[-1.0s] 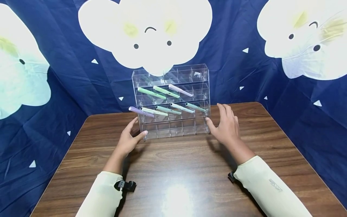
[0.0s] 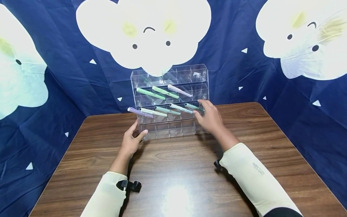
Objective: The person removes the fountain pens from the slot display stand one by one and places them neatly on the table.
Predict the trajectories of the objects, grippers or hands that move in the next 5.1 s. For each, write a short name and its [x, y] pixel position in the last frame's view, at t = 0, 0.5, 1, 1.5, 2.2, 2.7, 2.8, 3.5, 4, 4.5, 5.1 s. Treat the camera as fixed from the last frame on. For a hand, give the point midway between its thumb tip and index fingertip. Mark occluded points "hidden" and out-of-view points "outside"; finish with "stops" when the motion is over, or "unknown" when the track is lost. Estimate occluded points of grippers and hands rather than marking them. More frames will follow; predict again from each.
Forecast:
mint green fountain pen: [195, 108] [195, 108] [195, 108] [193, 104] [194, 97] [192, 99] [190, 102] [180, 120] [170, 132] [159, 144] [153, 156]
right hand: [192, 105] [189, 107] [188, 108] [188, 104] [189, 95] [188, 90] [187, 91] [174, 109] [164, 121] [152, 133] [145, 147]

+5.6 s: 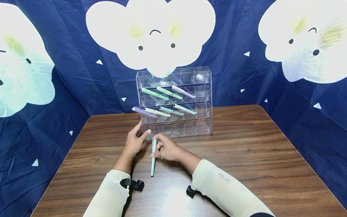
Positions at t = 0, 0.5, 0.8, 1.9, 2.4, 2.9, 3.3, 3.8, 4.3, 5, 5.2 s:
right hand: [147, 148] [146, 154] [145, 154] [145, 154] [144, 154] [150, 150] [158, 142] [165, 132] [174, 117] [177, 110] [177, 109]

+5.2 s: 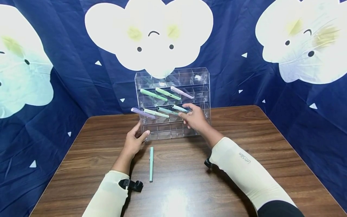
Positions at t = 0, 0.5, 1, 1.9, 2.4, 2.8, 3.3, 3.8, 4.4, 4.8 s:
white fountain pen: [183, 110] [184, 110] [184, 109] [183, 104] [182, 106] [180, 115] [177, 127] [173, 138] [165, 150] [162, 155]
right hand: [175, 110] [175, 110] [175, 110] [175, 103] [174, 105] [171, 113] [169, 114] [163, 127] [156, 139] [154, 145]

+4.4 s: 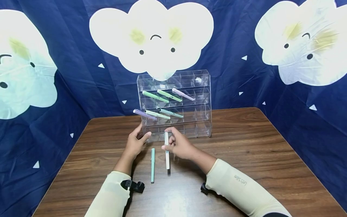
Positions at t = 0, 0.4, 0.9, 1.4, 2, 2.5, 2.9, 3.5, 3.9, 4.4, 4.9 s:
white fountain pen: [167, 151] [163, 156] [160, 162] [158, 163] stops
right hand: [158, 140] [155, 146] [152, 151] [152, 153] [151, 156] [151, 155] [150, 155] [153, 153] [155, 150] [159, 138] [164, 125]

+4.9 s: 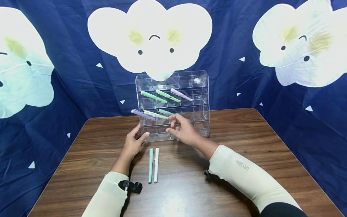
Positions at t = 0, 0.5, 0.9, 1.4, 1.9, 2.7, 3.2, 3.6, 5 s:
light teal fountain pen: [169, 113] [169, 113] [169, 113] [169, 113] [169, 113] [169, 110] [170, 107] [171, 105] [171, 128]
right hand: [162, 125] [164, 117] [163, 113] [161, 112] [160, 113] [162, 110] [163, 105] [162, 102] [162, 115]

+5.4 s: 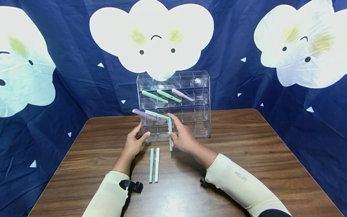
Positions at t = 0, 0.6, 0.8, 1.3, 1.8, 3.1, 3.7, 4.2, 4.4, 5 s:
light teal fountain pen: [170, 134] [167, 146] [166, 149] [165, 153] [164, 159] [163, 163] stops
right hand: [162, 123] [160, 136] [159, 139] [158, 144] [157, 149] [156, 155] [156, 153] [158, 149] [159, 147] [157, 135]

